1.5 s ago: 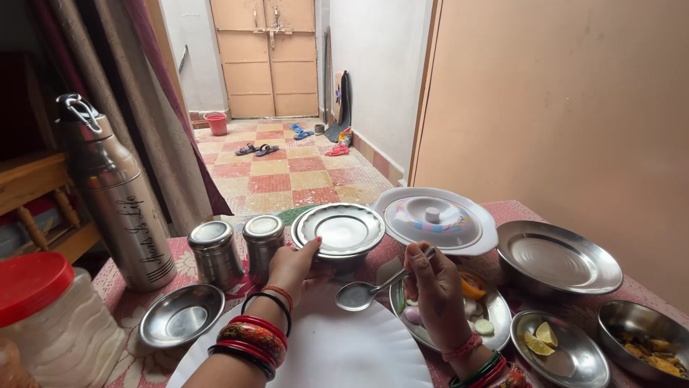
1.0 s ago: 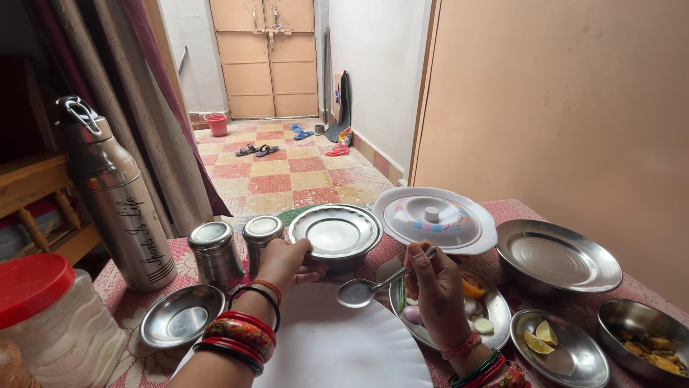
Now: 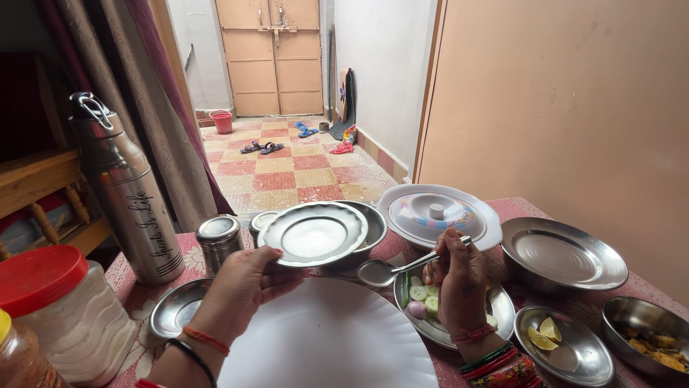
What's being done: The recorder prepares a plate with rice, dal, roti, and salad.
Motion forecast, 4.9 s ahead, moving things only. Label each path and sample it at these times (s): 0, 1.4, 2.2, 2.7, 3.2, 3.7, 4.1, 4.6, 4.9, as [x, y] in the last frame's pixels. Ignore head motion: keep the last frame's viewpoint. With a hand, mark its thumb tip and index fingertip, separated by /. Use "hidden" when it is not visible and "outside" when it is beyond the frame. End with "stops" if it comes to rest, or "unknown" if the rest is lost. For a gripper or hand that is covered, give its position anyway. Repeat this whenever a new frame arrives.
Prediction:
small steel lid plate with scalloped pattern: [312, 235] [238, 220] stops
steel bowl of rice: [361, 232] [361, 232] [361, 232] [361, 232] [361, 232] [334, 234] [333, 234] [279, 273] [220, 333]
steel spoon: [402, 267] [347, 270] [358, 274] [378, 285] [380, 287] [382, 285] [382, 286] [393, 304] [374, 266]
left hand: [274, 249]/[290, 257] [226, 239]/[239, 240] [252, 243]/[266, 252] [309, 270]/[314, 287] [322, 239]/[334, 255] [326, 244]/[341, 248] [323, 243]/[338, 248] [299, 264]/[319, 273] [265, 300]/[285, 310]
right hand: [454, 232]/[440, 251] [400, 252]/[376, 261] [409, 250]/[392, 263] [421, 247]/[414, 264] [419, 249]/[414, 267] [426, 246]/[418, 262] [430, 245]/[421, 261] [441, 247]/[436, 273] [450, 237]/[428, 242]

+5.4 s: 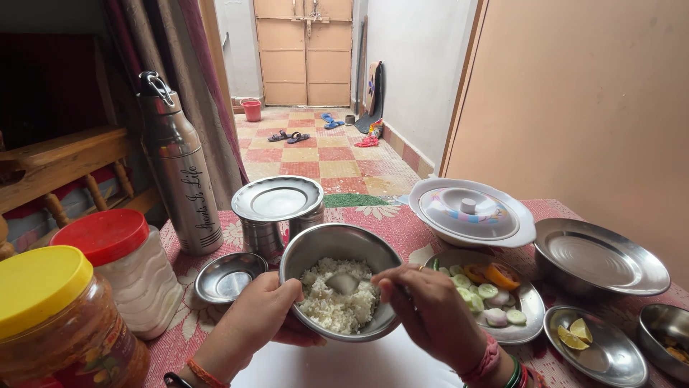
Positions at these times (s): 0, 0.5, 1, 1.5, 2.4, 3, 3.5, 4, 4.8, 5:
steel bowl of rice: [342, 281] [347, 287] [347, 289] [344, 289] [335, 290] [336, 293] [339, 296] [338, 295] [290, 299] [278, 298]
steel spoon: [366, 282] [366, 298] [364, 298] [371, 300] [376, 296] [363, 316] [358, 311] [355, 305] [397, 269] [404, 272]
left hand: [301, 285]/[314, 298] [305, 289]/[319, 300] [306, 291]/[317, 301] [301, 288]/[312, 303] [289, 283]/[300, 305] [294, 282]/[300, 299] [295, 289]/[305, 307] [292, 290]/[301, 309] [241, 290]/[251, 310] [227, 290]/[239, 311]
right hand: [385, 285]/[381, 283] [389, 267]/[378, 289] [391, 266]/[379, 289] [399, 261]/[387, 288] [411, 254]/[398, 278] [384, 288]/[377, 312] [383, 281]/[372, 302] [394, 271]/[381, 291] [448, 240]/[428, 256] [449, 246]/[433, 261]

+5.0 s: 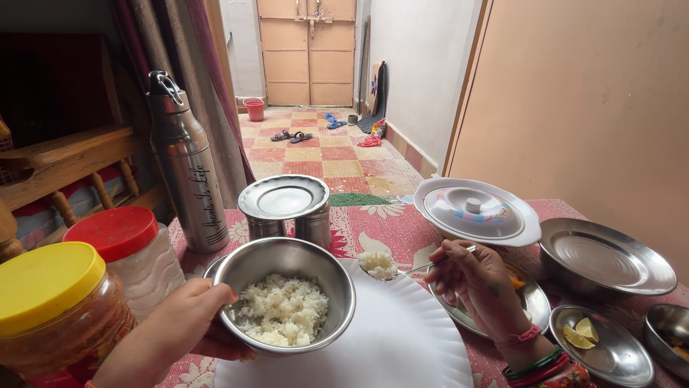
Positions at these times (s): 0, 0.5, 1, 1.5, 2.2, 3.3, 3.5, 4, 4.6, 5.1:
steel bowl of rice: [284, 295] [291, 293] [295, 296] [300, 297] [306, 294] [309, 292] [310, 293] [312, 296] [305, 293] [290, 287]
steel spoon: [409, 271] [400, 281] [397, 271] [395, 255] [344, 309] [331, 325] [325, 323] [327, 307] [327, 295] [390, 278]
left hand: [233, 288]/[245, 309] [242, 288]/[252, 305] [247, 292]/[255, 309] [251, 292]/[262, 310] [259, 286]/[267, 304] [264, 282]/[274, 297] [266, 285]/[273, 300] [269, 290]/[278, 303] [261, 287]/[269, 303] [242, 284]/[251, 303]
right hand: [454, 245]/[438, 260] [425, 263]/[416, 275] [412, 278]/[405, 277] [432, 264]/[415, 259] [371, 313]/[361, 308] [354, 304]/[343, 323] [351, 298]/[340, 318] [353, 286]/[341, 303] [372, 273]/[354, 290] [435, 258]/[416, 272]

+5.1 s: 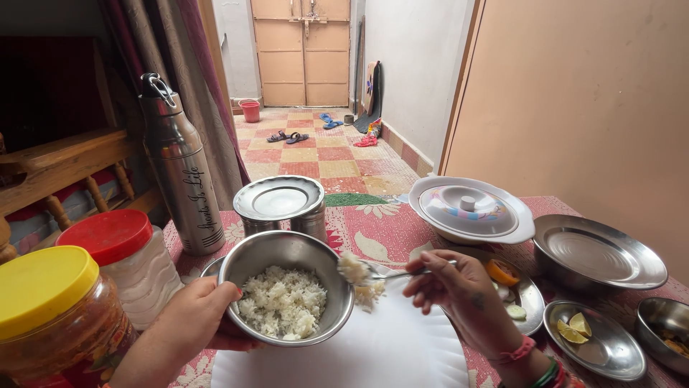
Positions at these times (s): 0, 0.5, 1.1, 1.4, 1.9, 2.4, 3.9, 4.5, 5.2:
steel bowl of rice: [286, 287] [291, 289] [297, 291] [298, 290] [305, 293] [305, 290] [314, 293] [306, 290] [298, 294]
steel spoon: [385, 276] [411, 287] [408, 278] [410, 270] [367, 281] [350, 303] [344, 318] [380, 283] [417, 288]
left hand: [238, 284]/[247, 303] [239, 290]/[244, 304] [248, 286]/[256, 303] [250, 285]/[258, 300] [258, 288]/[267, 304] [258, 282]/[268, 298] [269, 286]/[277, 302] [257, 283]/[267, 299] [250, 286]/[260, 306]
right hand: [431, 256]/[411, 270] [438, 276]/[426, 288] [417, 296]/[417, 288] [425, 291]/[423, 281] [402, 290]/[386, 283] [372, 315]/[364, 303] [378, 284]/[367, 308] [427, 252]/[413, 271] [452, 266]/[442, 284]

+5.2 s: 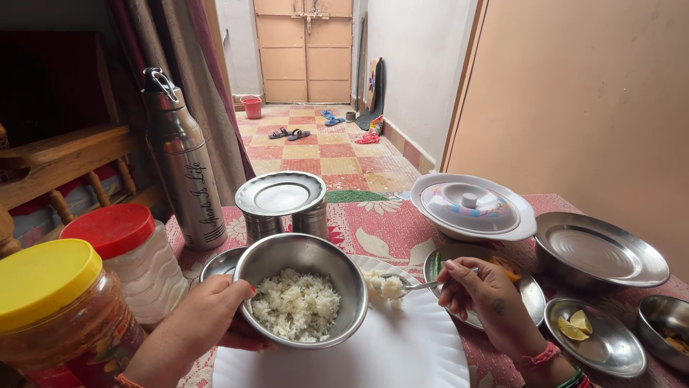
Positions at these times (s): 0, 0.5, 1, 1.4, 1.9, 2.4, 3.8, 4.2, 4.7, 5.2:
steel bowl of rice: [300, 290] [304, 293] [304, 294] [307, 293] [308, 293] [311, 293] [323, 293] [330, 296] stops
steel spoon: [419, 286] [414, 282] [420, 268] [414, 292] [410, 278] [410, 276] [364, 288] [359, 289] [355, 319] [354, 331]
left hand: [252, 282]/[262, 302] [256, 286]/[265, 303] [255, 287]/[265, 306] [258, 285]/[269, 303] [258, 285]/[268, 303] [264, 284]/[271, 302] [272, 280]/[279, 299] [281, 284]/[291, 304] [283, 284]/[293, 303] [288, 285]/[295, 302]
right hand: [455, 264]/[444, 282] [451, 268]/[438, 280] [468, 271]/[445, 270] [460, 291]/[441, 291] [456, 287]/[434, 281] [449, 290]/[429, 282] [414, 296]/[396, 286] [406, 308]/[386, 290] [389, 316]/[376, 316] [393, 299]/[382, 322]

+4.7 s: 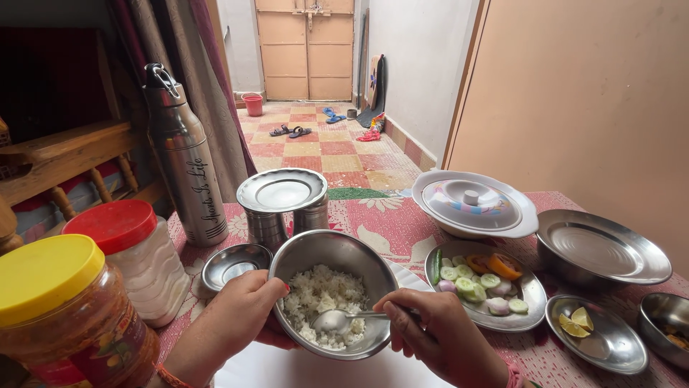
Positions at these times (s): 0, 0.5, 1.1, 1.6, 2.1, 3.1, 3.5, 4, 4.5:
steel bowl of rice: [334, 294] [336, 295] [336, 294] [313, 289] [308, 287] [342, 222] [366, 205] [375, 210] [375, 216]
steel spoon: [357, 316] [357, 327] [361, 315] [410, 266] [417, 272] [432, 272] [426, 277] stops
left hand: [286, 280]/[296, 300] [291, 281]/[298, 299] [288, 280]/[298, 299] [260, 279]/[271, 296] [258, 279]/[270, 298] [297, 224]/[313, 239] [334, 211]/[349, 222] [347, 215]/[355, 215] [348, 225]/[357, 229]
right hand: [392, 313]/[379, 313] [396, 295]/[384, 318] [412, 272]/[400, 300] [477, 237]/[454, 261] [428, 275]/[426, 283] [482, 257]/[467, 287] [476, 266]/[460, 288] [475, 266]/[456, 289] [471, 265]/[454, 288]

